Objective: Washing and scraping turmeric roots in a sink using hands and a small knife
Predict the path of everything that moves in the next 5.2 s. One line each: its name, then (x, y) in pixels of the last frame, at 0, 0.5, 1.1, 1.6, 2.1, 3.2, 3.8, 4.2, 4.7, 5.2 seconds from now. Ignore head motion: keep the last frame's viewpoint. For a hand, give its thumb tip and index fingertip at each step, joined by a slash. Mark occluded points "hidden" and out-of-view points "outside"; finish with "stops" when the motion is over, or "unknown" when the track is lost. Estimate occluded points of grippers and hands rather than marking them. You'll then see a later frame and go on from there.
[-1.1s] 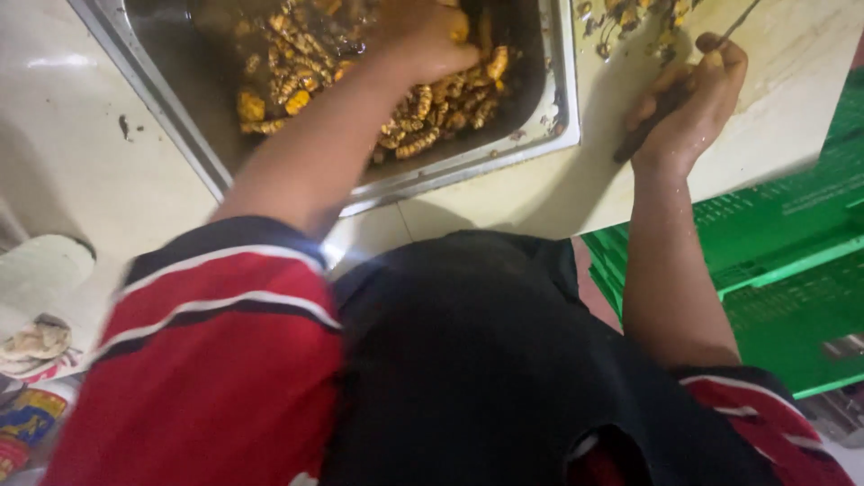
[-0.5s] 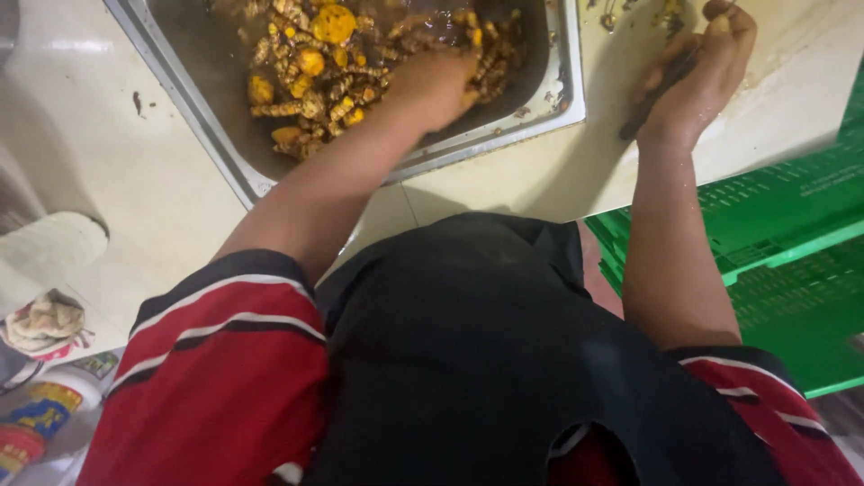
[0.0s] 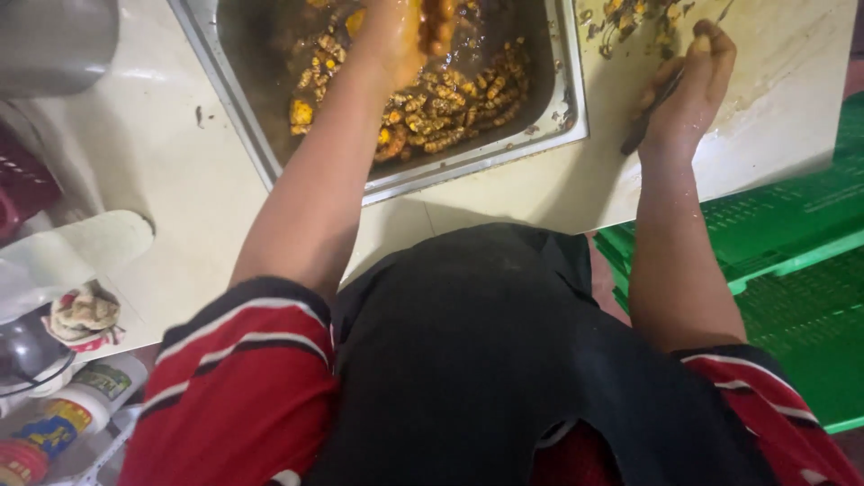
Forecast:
small dark-handled knife: (679, 74) (475, 89) (490, 109) (470, 100) (466, 111) hidden (483, 98) (625, 47) (480, 113) (483, 116)
turmeric root piece: (435, 24) (443, 63) (449, 67) (446, 60) (441, 66) (448, 67) (459, 91) (453, 74) (457, 83) (456, 85)
left hand: outside outside/(429, 54) (427, 21)/(451, 65) (417, 22)/(470, 39) (418, 27)/(462, 35) (424, 47)/(460, 67) (449, 73)/(474, 82) (435, 72)/(468, 61) (452, 86)/(467, 111) (448, 87)/(451, 119)
right hand: (704, 50)/(692, 28) (476, 105)/(476, 20) (486, 101)/(471, 28) (472, 108)/(464, 47) (466, 125)/(460, 51) (558, 76)/outside (486, 108)/(472, 54) (619, 50)/outside (481, 127)/(478, 48) (489, 131)/(478, 57)

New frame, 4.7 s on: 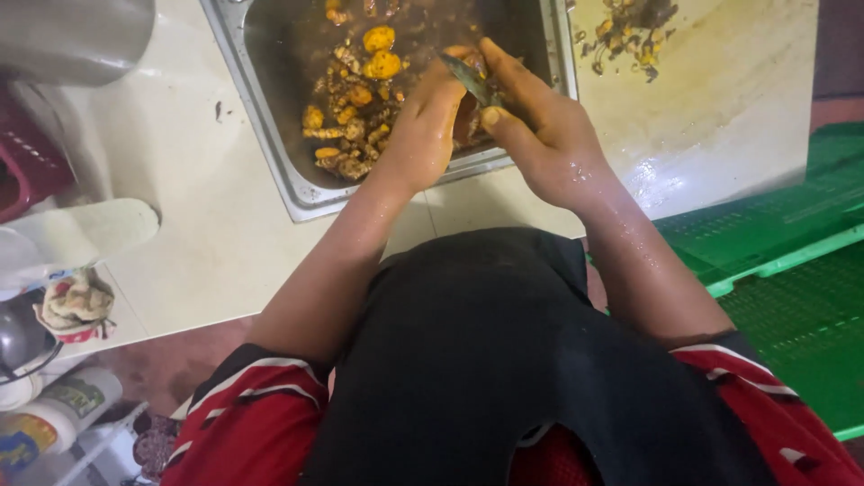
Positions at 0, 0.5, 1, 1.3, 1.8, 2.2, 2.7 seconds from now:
small dark-handled knife: (491, 101) (494, 103) (521, 95) (502, 93) (539, 92) (592, 77) (491, 95)
turmeric root piece: (471, 73) (470, 74) (482, 61) (485, 50) (478, 55) stops
left hand: (467, 75)/(479, 100) (463, 77)/(465, 106) (464, 49)/(492, 57) (471, 55)/(498, 58) (457, 47)/(493, 60) (450, 33)/(490, 57) (456, 47)/(470, 75)
right hand: (492, 113)/(491, 43) (499, 116)/(491, 49) (518, 100)/(516, 32) (505, 107)/(507, 37) (532, 81)/(537, 20) (575, 65)/(607, 4) (497, 108)/(495, 40)

